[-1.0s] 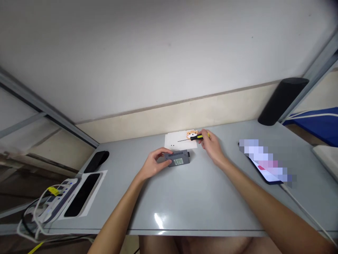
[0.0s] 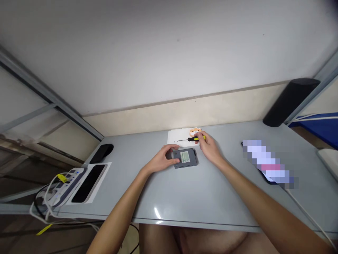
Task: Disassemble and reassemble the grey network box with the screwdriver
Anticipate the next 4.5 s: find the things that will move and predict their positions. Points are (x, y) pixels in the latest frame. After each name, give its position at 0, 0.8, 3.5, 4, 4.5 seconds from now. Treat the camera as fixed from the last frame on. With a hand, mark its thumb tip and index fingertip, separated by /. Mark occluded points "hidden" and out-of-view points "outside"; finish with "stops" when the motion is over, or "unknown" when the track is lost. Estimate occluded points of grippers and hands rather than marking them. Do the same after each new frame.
black and yellow screwdriver: (194, 139) (207, 133) hidden hidden hidden
grey network box base: (185, 158) (186, 152) (184, 152) (184, 152) (181, 152)
left hand: (180, 161)/(179, 149) (177, 151)/(179, 154) (174, 152)/(176, 150) (174, 152)/(176, 151) (171, 152)/(173, 152)
right hand: (196, 132)/(193, 137) (215, 121)/(210, 130) unknown

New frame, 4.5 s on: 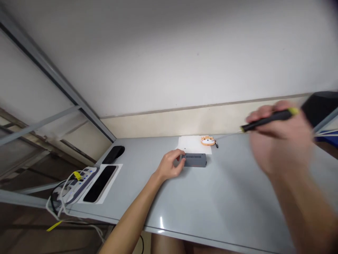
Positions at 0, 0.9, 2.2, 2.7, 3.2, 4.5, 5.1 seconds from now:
black and yellow screwdriver: hidden (204, 142) (216, 142) (216, 142) (216, 142) (235, 138) (218, 149)
left hand: (183, 159)/(185, 159) (177, 158)/(181, 157) (191, 161)/(197, 156) (190, 161)/(198, 154) (190, 161)/(197, 154) (183, 159)/(189, 154) (186, 157)/(192, 157)

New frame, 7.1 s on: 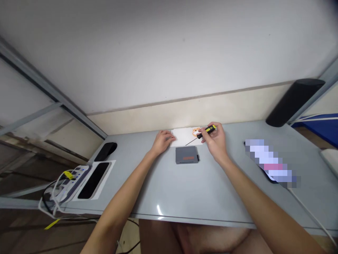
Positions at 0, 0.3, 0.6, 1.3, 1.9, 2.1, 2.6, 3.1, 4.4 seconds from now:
black and yellow screwdriver: (202, 134) (201, 135) (201, 135) (204, 134) (205, 134) (205, 134) (205, 134) (208, 133) (193, 142)
grey network box base: (186, 155) (186, 155) (186, 155) (186, 155) (186, 155) (186, 155) (186, 155) (186, 155) (172, 165)
grey box cover with orange lettering: (187, 155) (187, 155) (187, 155) (187, 155) (187, 155) (187, 155) (187, 155) (187, 155) (172, 164)
left hand: (174, 138)/(175, 139) (176, 138)/(177, 139) (176, 139)/(177, 140) (172, 140)/(174, 141) (172, 141)/(175, 141) (172, 142)/(176, 142) (174, 143)/(177, 139) (171, 141)/(174, 141) (176, 155)/(182, 148)
right hand: (199, 127)/(209, 126) (197, 128)/(207, 127) (197, 127)/(206, 127) (201, 126)/(209, 129) (201, 127)/(210, 128) (202, 127)/(210, 127) (202, 128)/(210, 128) (204, 125)/(214, 125) (188, 137)/(195, 134)

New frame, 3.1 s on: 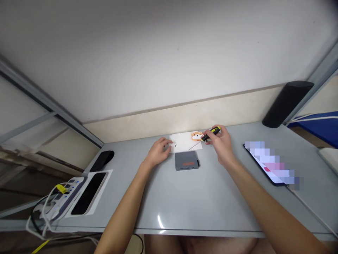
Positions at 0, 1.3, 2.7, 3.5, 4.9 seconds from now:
black and yellow screwdriver: (207, 137) (192, 147) (199, 141) (200, 139) (209, 135)
grey network box base: (186, 161) (172, 172) (188, 171) stops
grey box cover with orange lettering: (186, 160) (172, 171) (188, 170) stops
left hand: (170, 147)/(173, 147) (175, 162)/(181, 154) (183, 151)/(185, 150) (185, 153)/(185, 155) (176, 144)/(177, 145)
right hand: (203, 129)/(212, 129) (187, 142)/(194, 138) (194, 135)/(201, 133) (195, 132)/(203, 131) (207, 127)/(215, 127)

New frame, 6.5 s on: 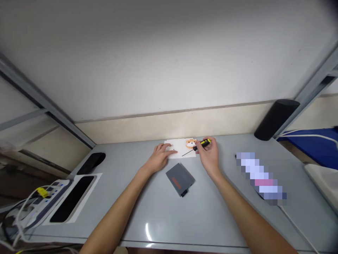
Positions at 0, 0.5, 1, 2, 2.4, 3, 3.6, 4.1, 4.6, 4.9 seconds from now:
black and yellow screwdriver: (198, 147) (197, 148) (196, 148) (200, 146) (205, 146) (200, 152) (199, 152) (199, 151) (182, 160) (197, 150)
grey network box base: (181, 179) (181, 179) (181, 179) (181, 179) (180, 170) (180, 169) (181, 169) (182, 170) (178, 172) (178, 171)
grey box cover with orange lettering: (181, 179) (181, 179) (181, 179) (181, 179) (180, 169) (182, 168) (184, 168) (185, 169) (179, 173) (191, 168)
left hand: (163, 156)/(176, 153) (158, 158)/(174, 152) (158, 158)/(172, 150) (171, 174)/(178, 159) (177, 181)/(184, 163) (175, 180)/(183, 164) (177, 180)/(184, 165) (182, 186)/(187, 165) (182, 186)/(185, 169) (174, 181)/(184, 162)
right hand: (194, 139)/(203, 140) (193, 139)/(202, 140) (193, 140)/(201, 141) (197, 137)/(205, 138) (203, 136)/(209, 137) (195, 147)/(198, 146) (194, 150)/(197, 148) (192, 147)/(198, 148) (176, 158)/(179, 160) (188, 148)/(194, 149)

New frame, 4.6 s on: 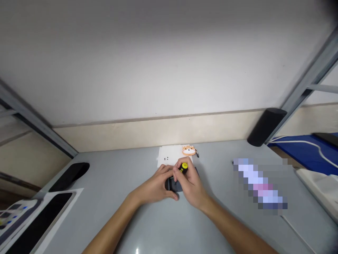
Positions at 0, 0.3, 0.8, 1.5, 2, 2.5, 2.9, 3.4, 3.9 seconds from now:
black and yellow screwdriver: (182, 170) (197, 158) (205, 155) (207, 154) (199, 161) (195, 161) (182, 165) (181, 166) (190, 159)
grey box cover with orange lettering: (178, 184) (194, 179) (199, 176) (205, 176) (210, 175) stops
green circuit board: hidden (179, 178) (184, 179) (182, 178) (175, 170) (183, 199) (181, 210) stops
left hand: (180, 199)/(183, 179) (171, 194)/(182, 171) (177, 182)/(179, 179) (173, 173)/(174, 175) (166, 167)/(166, 167) (169, 198)/(168, 200) (167, 206)/(165, 205) (163, 183)/(164, 183) (171, 176)/(169, 184)
right hand: (175, 168)/(178, 170) (189, 156)/(194, 156) (197, 150)/(203, 149) (201, 150)/(206, 148) (193, 156)/(197, 154) (190, 154)/(195, 154) (174, 165)/(181, 162) (175, 165)/(181, 162) (187, 152)/(196, 151)

